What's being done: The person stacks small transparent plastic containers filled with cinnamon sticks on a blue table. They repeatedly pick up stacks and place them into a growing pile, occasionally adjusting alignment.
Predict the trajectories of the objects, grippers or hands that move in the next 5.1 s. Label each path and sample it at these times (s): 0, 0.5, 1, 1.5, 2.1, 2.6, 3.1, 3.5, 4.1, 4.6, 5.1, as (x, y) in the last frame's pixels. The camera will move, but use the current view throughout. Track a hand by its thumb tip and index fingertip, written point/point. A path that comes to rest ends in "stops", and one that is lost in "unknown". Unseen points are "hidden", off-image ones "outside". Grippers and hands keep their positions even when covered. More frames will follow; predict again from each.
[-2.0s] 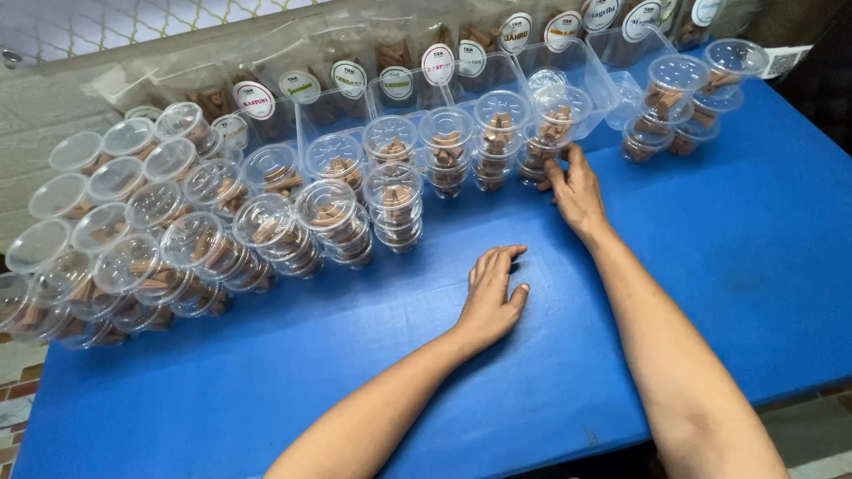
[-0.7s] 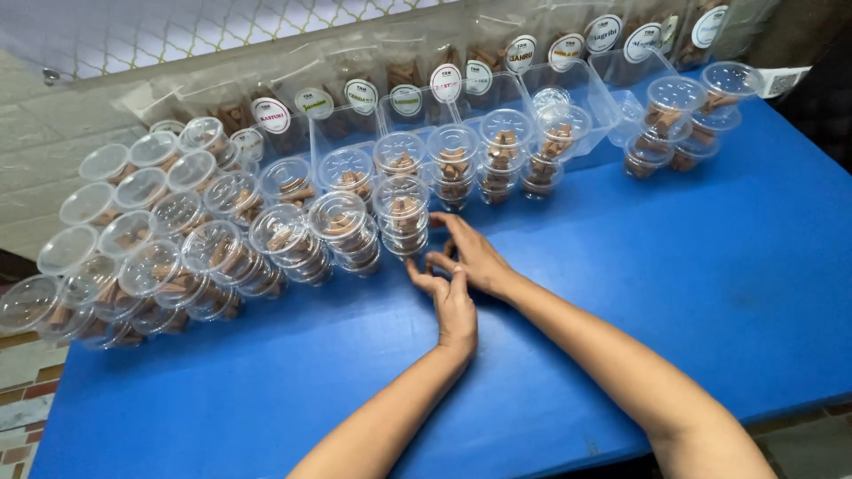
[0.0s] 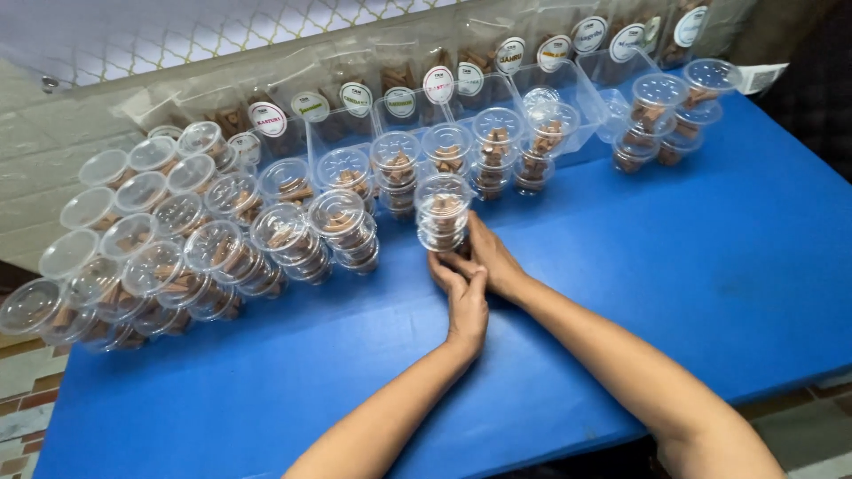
stack of clear cinnamon cups: (443, 216) (556, 195) (594, 152) (590, 135) stops
left hand: (483, 270)/(432, 250) (560, 267)/(532, 222) (589, 227)/(568, 181) (589, 217)/(567, 173) (592, 209)/(571, 168) (592, 208)/(574, 166) (588, 206)/(571, 167) stops
right hand: (437, 256)/(453, 219) (538, 230)/(565, 193) (574, 190)/(603, 167) (569, 177)/(595, 158) (575, 170)/(597, 149) (593, 178)/(616, 147) (630, 165)/(669, 138) (618, 159)/(659, 130) (614, 163)/(644, 131) (668, 154)/(721, 133) (722, 120)/(722, 108)

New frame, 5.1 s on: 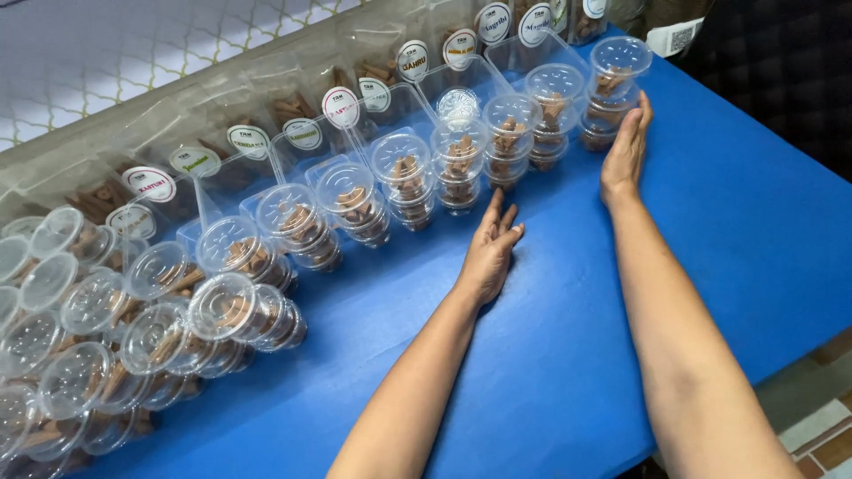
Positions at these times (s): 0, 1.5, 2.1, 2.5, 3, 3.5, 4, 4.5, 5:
stack of clear cinnamon cups: (611, 92) (590, 113) stops
left hand: (522, 229)/(498, 190) (521, 233)/(511, 198) (421, 393)/(427, 379) (129, 462)/outside outside (14, 471)/outside (26, 477)/outside outside (243, 470)/(172, 457)
right hand: (644, 109)/(643, 91) (631, 116)/(630, 98) (422, 279)/(420, 259) (286, 441)/(297, 437) (252, 468)/(250, 462) outside outside outside (276, 472)/(243, 441)

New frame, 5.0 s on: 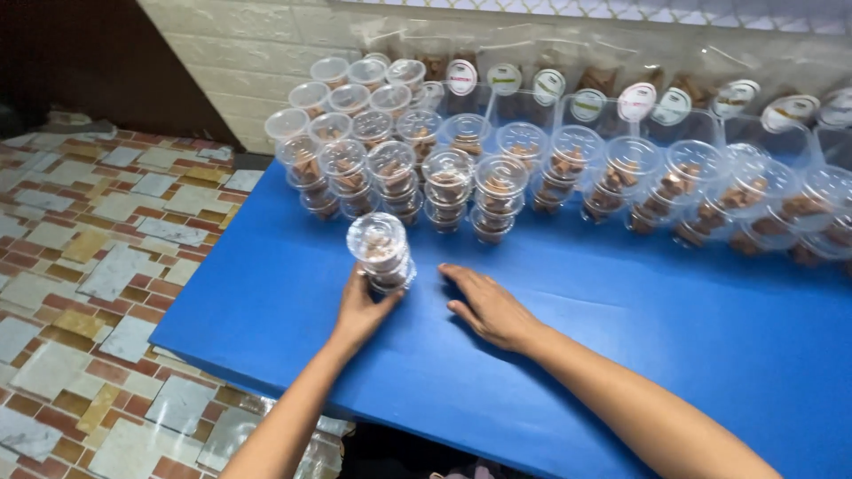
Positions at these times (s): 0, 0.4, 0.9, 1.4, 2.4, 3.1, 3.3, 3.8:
stack of clear cinnamon cups: (383, 255) (510, 259) (576, 228) (571, 220) (561, 207) (558, 200) stops
left hand: (405, 293)/(375, 251) (503, 302)/(493, 250) (560, 279)/(543, 216) (573, 313)/(542, 249) (573, 300)/(543, 234) (569, 290)/(536, 226) stops
right hand: (449, 304)/(440, 270) (508, 299)/(519, 253) (553, 255)/(578, 219) (549, 262)/(580, 224) (554, 246)/(572, 204) (552, 241)/(568, 209) stops

